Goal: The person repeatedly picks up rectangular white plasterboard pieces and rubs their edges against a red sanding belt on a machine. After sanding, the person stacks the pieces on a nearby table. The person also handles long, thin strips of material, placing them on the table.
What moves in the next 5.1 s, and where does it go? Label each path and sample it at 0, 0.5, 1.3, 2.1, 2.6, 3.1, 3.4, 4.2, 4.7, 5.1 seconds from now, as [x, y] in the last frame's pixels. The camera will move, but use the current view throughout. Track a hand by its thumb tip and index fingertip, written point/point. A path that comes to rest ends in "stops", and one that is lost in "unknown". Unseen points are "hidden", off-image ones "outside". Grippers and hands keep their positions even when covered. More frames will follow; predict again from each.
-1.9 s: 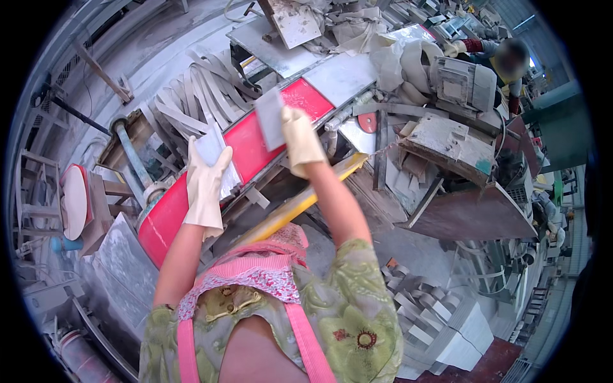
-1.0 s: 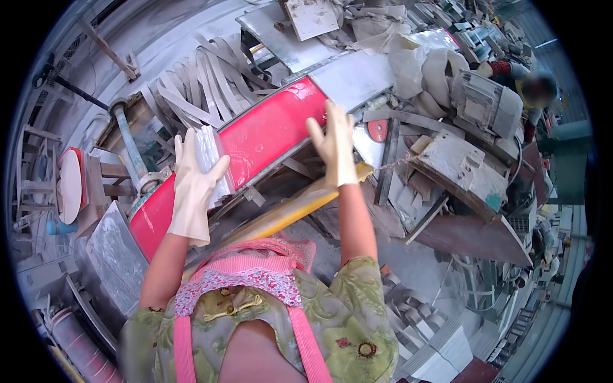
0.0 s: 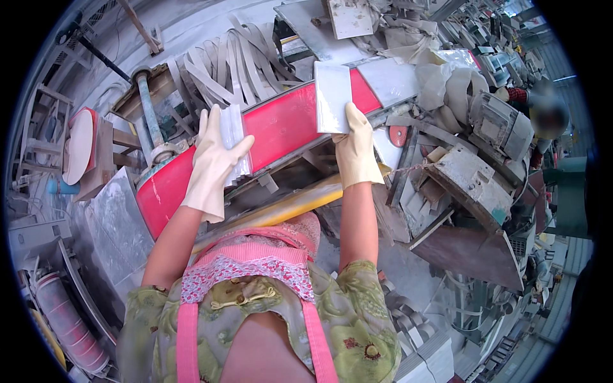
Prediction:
thick stack of white rectangular tiles: [233, 144] [234, 142] [232, 136] [206, 172] [199, 171] [188, 176] [188, 175] [187, 179] [190, 171] [188, 157]
white rectangular tile: [332, 98] [298, 121] [235, 152] hidden hidden hidden hidden hidden hidden hidden
left hand: [249, 141]/[213, 108] [250, 139]/[213, 106] [249, 134]/[206, 105] [203, 187]/[224, 139] [187, 190]/[156, 157] [165, 180]/[160, 161] [188, 196]/[161, 143] [188, 203]/[175, 154] [188, 193]/[176, 143] [193, 174]/[188, 130]
right hand: [351, 104]/[339, 102] [318, 129]/[313, 113] [234, 176]/[258, 149] [167, 227]/[197, 187] [262, 125]/[247, 119] [208, 157]/[214, 134] [205, 159]/[210, 138] [192, 172]/[193, 154] [195, 163]/[204, 135] [240, 235]/[259, 211]

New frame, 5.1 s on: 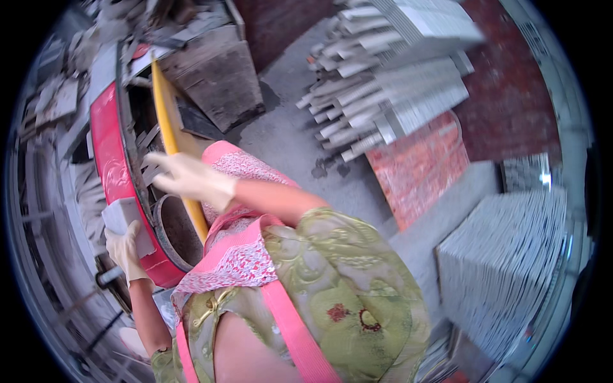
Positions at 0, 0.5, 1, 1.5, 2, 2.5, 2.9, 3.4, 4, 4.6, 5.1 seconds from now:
thick stack of white rectangular tiles: [127, 228] [127, 233] [304, 157] [399, 136] [394, 127] [395, 127] [393, 129] [393, 127] [394, 125] [393, 129] [391, 131]
small bundle of white tiles: hidden hidden hidden hidden hidden hidden hidden hidden [393, 129] [417, 136] [397, 163]
left hand: [135, 224]/[111, 226] [125, 232]/[122, 224] [292, 149]/[283, 145] [396, 134]/[391, 136] [395, 127]/[384, 129] [395, 127]/[383, 128] [390, 129]/[383, 131] [396, 130]/[383, 131] [399, 136]/[398, 126] [390, 135]/[383, 135] [386, 137]/[382, 128]
right hand: [162, 181]/[153, 163] [377, 218]/[377, 220] [414, 216]/[412, 215] [422, 265]/[418, 267] [427, 219]/[422, 221] [423, 205]/[419, 206] [391, 150]/[397, 128] [386, 146]/[394, 126] [388, 148]/[394, 126] [424, 143]/[414, 142] [403, 158]/[389, 163]

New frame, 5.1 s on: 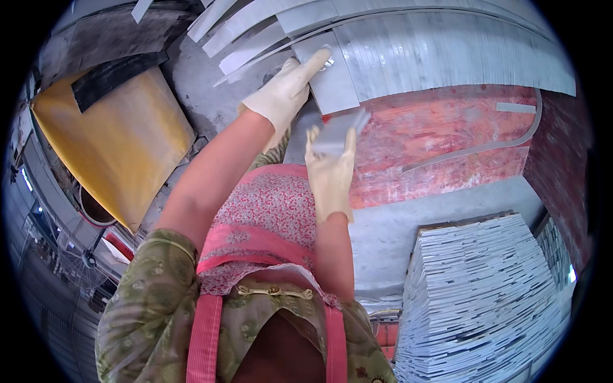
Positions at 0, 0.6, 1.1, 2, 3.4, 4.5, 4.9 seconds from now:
small bundle of white tiles: [340, 133] [344, 131] [360, 158] [341, 154] [401, 137] hidden hidden
left hand: [318, 82]/[325, 58] [318, 58]/[315, 64] [290, 93]/[299, 81] [286, 107]/[298, 93] [429, 146]/[424, 137] unknown
right hand: [354, 130]/[331, 125] [364, 131]/[334, 127] [380, 155]/[360, 148] [356, 161]/[331, 148] [366, 190]/[449, 149] unknown

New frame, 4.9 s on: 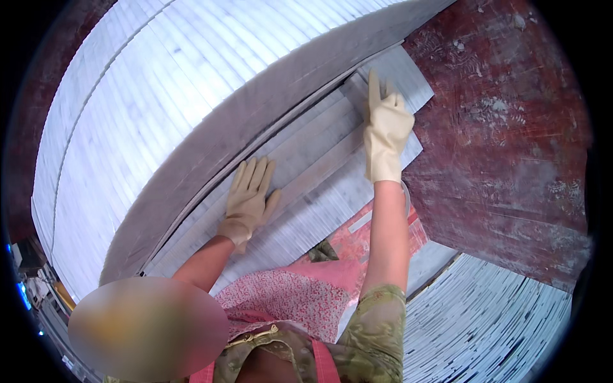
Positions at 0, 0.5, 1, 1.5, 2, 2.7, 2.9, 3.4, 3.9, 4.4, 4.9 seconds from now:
right hand: [372, 99]/[379, 79] [388, 102]/[409, 91] [381, 118]/[404, 112] [351, 90]/[371, 63] [370, 231]/[383, 219] [300, 340]/[297, 340] [293, 333]/[288, 334] [303, 328]/[295, 328] [297, 331]/[291, 330] [308, 336]/[306, 334] [291, 364]/[290, 362]

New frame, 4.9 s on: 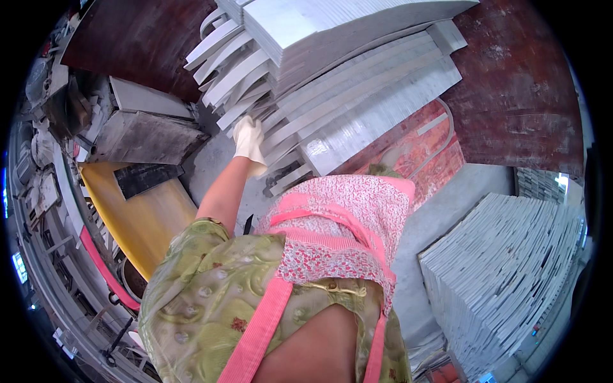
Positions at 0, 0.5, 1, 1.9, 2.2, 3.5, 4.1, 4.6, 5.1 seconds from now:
left hand: [258, 119]/[253, 120] [261, 113]/[257, 113] [259, 108]/[255, 107] [227, 126]/[223, 124] [234, 172]/[234, 169] [235, 222]/[236, 217] [188, 205]/[191, 208] [172, 131]/[178, 131] [194, 57]/[195, 65]
right hand: [380, 259]/[376, 259] [366, 276]/[361, 277] [360, 269]/[355, 269] [353, 278]/[349, 279] [374, 267]/[372, 266] [333, 218]/[330, 223] [248, 160]/[255, 151] [192, 41]/[204, 29] outside

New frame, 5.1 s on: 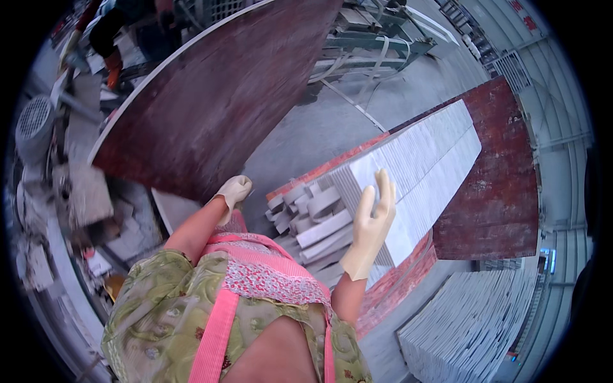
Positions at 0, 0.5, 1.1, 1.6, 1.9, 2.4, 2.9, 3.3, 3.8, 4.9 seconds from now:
long thin white strip: [354, 105] [354, 105] [354, 105] [354, 105] [354, 105] [354, 105] [357, 115] [354, 127] [390, 90] [395, 17]
long thin white strip: [377, 65] [377, 65] [377, 65] [377, 65] [377, 65] [377, 65] [377, 65] [376, 63] [391, 47] [405, 21]
left hand: [248, 183]/[245, 191] [263, 148]/[259, 154] [292, 114]/[289, 120] [322, 91]/[319, 95] [344, 74]/[340, 78] [354, 75]/[349, 76] [351, 89]/[342, 82] [374, 75]/[369, 77] [386, 55]/[382, 58] [404, 25]/[397, 26]
right hand: [371, 188]/[383, 173] [396, 150]/[410, 144] [395, 154]/[409, 148] [399, 165]/[403, 161] [428, 113]/[430, 111] [405, 93]/[399, 98] [368, 123]/[369, 121] [357, 127]/[356, 128] [389, 85]/[387, 86] [406, 21]/[403, 16]

